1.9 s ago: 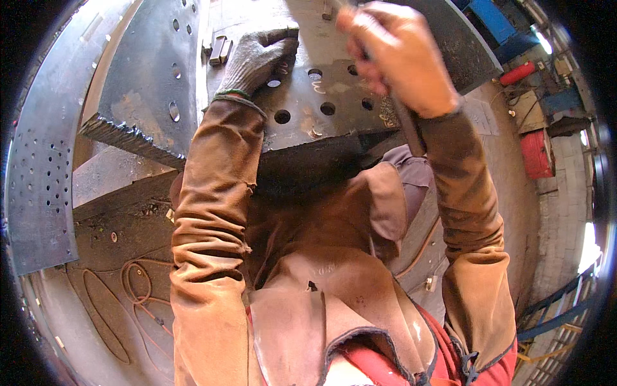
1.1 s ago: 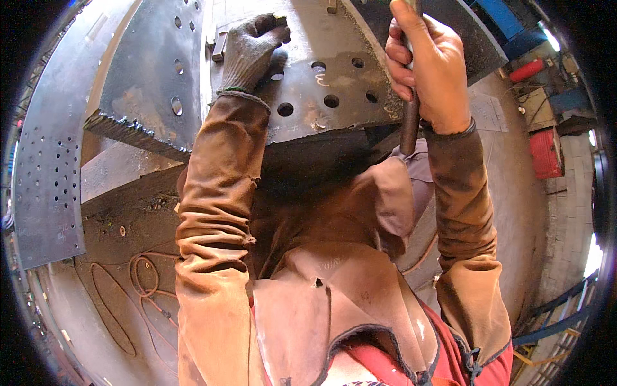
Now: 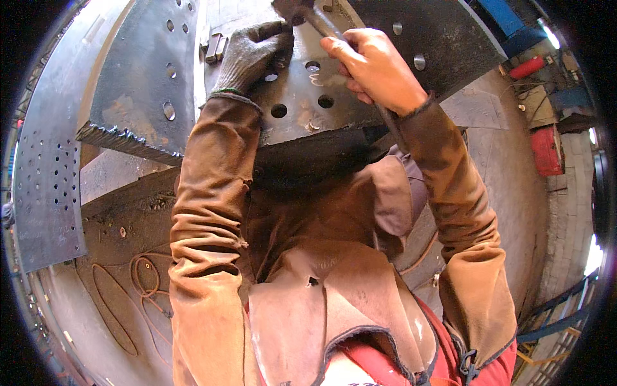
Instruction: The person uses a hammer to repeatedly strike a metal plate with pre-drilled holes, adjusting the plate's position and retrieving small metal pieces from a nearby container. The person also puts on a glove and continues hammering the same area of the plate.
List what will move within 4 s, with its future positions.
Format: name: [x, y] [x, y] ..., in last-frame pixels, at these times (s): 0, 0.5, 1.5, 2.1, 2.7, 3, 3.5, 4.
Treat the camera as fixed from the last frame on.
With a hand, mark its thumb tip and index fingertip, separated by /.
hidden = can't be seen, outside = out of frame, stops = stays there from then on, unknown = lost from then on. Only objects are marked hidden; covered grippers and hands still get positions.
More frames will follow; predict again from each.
short-handled sledge hammer: [330, 33] [368, 104] [399, 190] [401, 192] [398, 192] [398, 194] [396, 194] [389, 191]
small steel stamp punch: [287, 29] [288, 26] [304, 6] stops
small steel stamp punch: [212, 47] [212, 47] hidden [208, 52] [256, 19] stops
small steel stamp punch: [221, 47] [221, 47] hidden [218, 49] [270, 17] stops
left hand: [296, 35]/[298, 38] [296, 35]/[294, 30] outside [204, 10]/[199, 32] outside [198, 7]/[188, 29] outside outside
right hand: [323, 45]/[342, 64] outside [391, 208]/[391, 208] [392, 209]/[396, 216] [392, 211]/[389, 206] [392, 214]/[389, 207] [390, 213]/[388, 209] [385, 211]/[383, 210]

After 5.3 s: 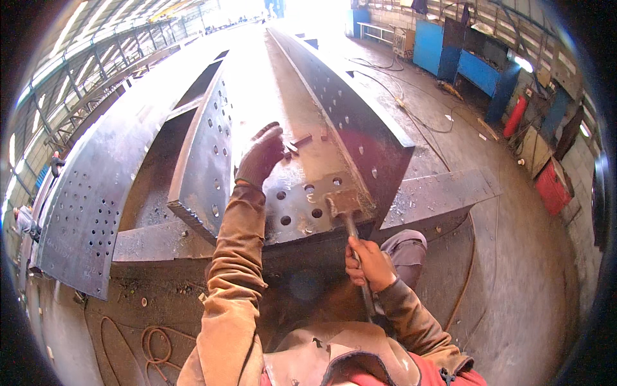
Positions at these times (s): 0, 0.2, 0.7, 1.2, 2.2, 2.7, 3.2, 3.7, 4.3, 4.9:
small steel stamp punch: hidden hidden hidden [290, 135] [289, 151] [290, 152] [290, 152] [291, 153] [292, 148] [287, 142]
left hand: [276, 136]/[277, 126] [289, 132]/[296, 127] [302, 140]/[305, 152] [279, 123]/[286, 129] [282, 142]/[290, 149] [282, 141]/[292, 150] [282, 141]/[290, 150] [284, 142]/[291, 149] [287, 137]/[296, 144] [294, 148]/[292, 147]

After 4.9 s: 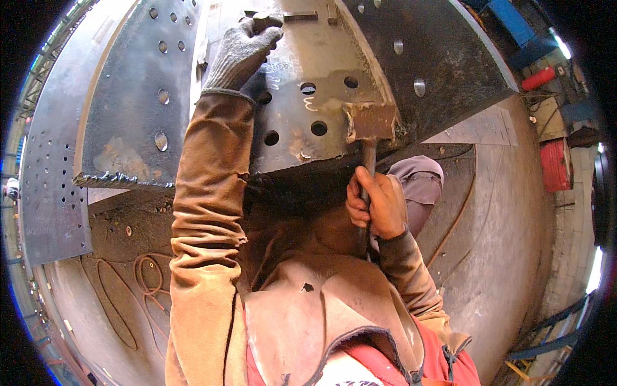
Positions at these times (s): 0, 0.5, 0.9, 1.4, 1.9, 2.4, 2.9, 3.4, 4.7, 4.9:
short-handled sledge hammer: [369, 154] [370, 155] [371, 155] [382, 91] [332, 56] [332, 19] [361, 36] [367, 74] [352, 31] [380, 36]
small steel stamp punch: [270, 22] [289, 31] [291, 38] [290, 39] [295, 39] [297, 41] [296, 36] [288, 41] [297, 36] [284, 31]
left hand: [280, 30]/[277, 28] [297, 36]/[296, 33] [299, 48]/[300, 45] [297, 50]/[300, 49] [300, 49]/[300, 46] [300, 53]/[301, 46] [296, 50]/[299, 42] [282, 40]/[282, 33] [301, 49]/[302, 47] [291, 56]/[295, 48]
right hand: [361, 166]/[357, 194] [362, 164]/[358, 192] [363, 166]/[359, 192] [367, 119]/[369, 134] [324, 77]/[340, 81] [320, 30]/[338, 54] [350, 55]/[364, 78] [361, 99]/[362, 120] [350, 45]/[360, 39] [358, 57]/[367, 85]

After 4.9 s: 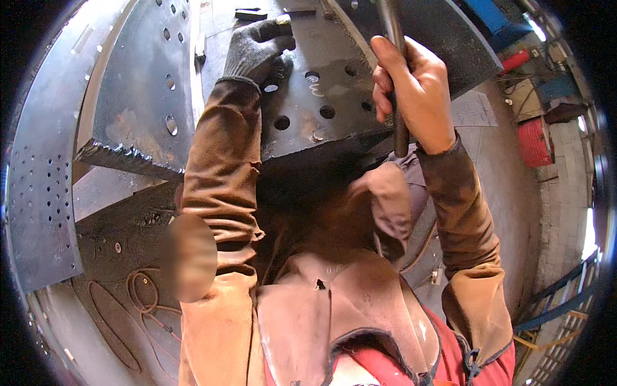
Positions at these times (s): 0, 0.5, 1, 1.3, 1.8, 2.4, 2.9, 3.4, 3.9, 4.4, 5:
short-handled sledge hammer: [391, 24] [371, 52] [340, 47] [432, 24] [388, 19] [388, 65] [369, 51] [455, 32] [393, 24] [371, 131] [370, 135]
small steel stamp punch: [283, 23] [285, 30] [292, 34] [287, 28] [286, 22] [294, 30] [289, 31] [284, 29] [283, 22] [287, 26] [291, 28]
left hand: [290, 47]/[293, 40] [286, 31]/[280, 29] [292, 43]/[294, 41] [289, 41]/[289, 40] [289, 33]/[288, 31] [298, 23]/[289, 32] [292, 38]/[288, 38] [288, 42]/[287, 38] [289, 33]/[286, 31] [297, 44]/[296, 34] [297, 43]/[298, 34]
right hand: [374, 41]/[378, 66] [365, 70]/[364, 90] [338, 59]/[343, 79] outside/[404, 3] [384, 30]/[389, 60] [381, 85]/[379, 106] [360, 69]/[364, 91] outside [378, 37]/[391, 73] [371, 154]/[370, 178] [365, 157]/[371, 183]

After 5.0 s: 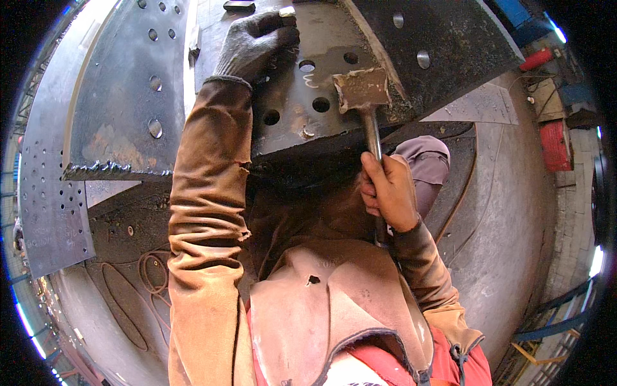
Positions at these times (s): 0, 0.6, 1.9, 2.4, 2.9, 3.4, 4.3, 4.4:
short-handled sledge hammer: [371, 130] [338, 22] [377, 55] [373, 50] [334, 33] [348, 46] [371, 70] [368, 67]
right hand: [364, 154]/[370, 182] [328, 43]/[343, 63] [365, 83]/[368, 99] [365, 70]/[368, 93] [329, 51]/[341, 68] outside/[377, 8] [361, 91]/[365, 109] [360, 87]/[364, 107]

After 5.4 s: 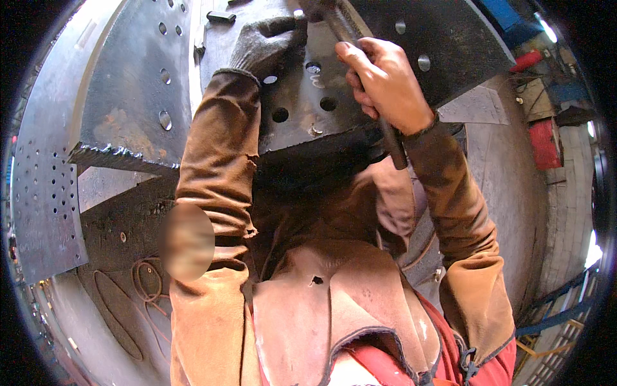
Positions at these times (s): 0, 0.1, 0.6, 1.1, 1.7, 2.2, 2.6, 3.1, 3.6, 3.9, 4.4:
short-handled sledge hammer: [347, 31] [342, 29] [373, 40] [408, 57] [394, 57] [349, 33] [373, 46] [406, 66] [390, 204] stops
small steel stamp punch: [300, 18] [303, 25] [305, 17] [293, 14] [301, 20] [300, 19] [302, 20] [292, 16] [264, 18] hidden hidden
left hand: [303, 25]/[302, 27] [304, 26]/[304, 30] [308, 23]/[307, 31] [299, 27]/[301, 20] [291, 14]/[290, 13] [304, 30]/[303, 30] [305, 26]/[304, 30] [302, 32]/[300, 27] [261, 7]/[263, 15] outside outside
right hand: [340, 48]/[345, 64] [339, 45]/[343, 61] [354, 9]/[383, 22] [399, 73]/[394, 97] [385, 73]/[385, 93] [347, 49]/[356, 70] [528, 220]/[475, 202] [396, 89]/[399, 112] [384, 219]/[384, 211] [383, 219]/[385, 212] [380, 218]/[387, 216]

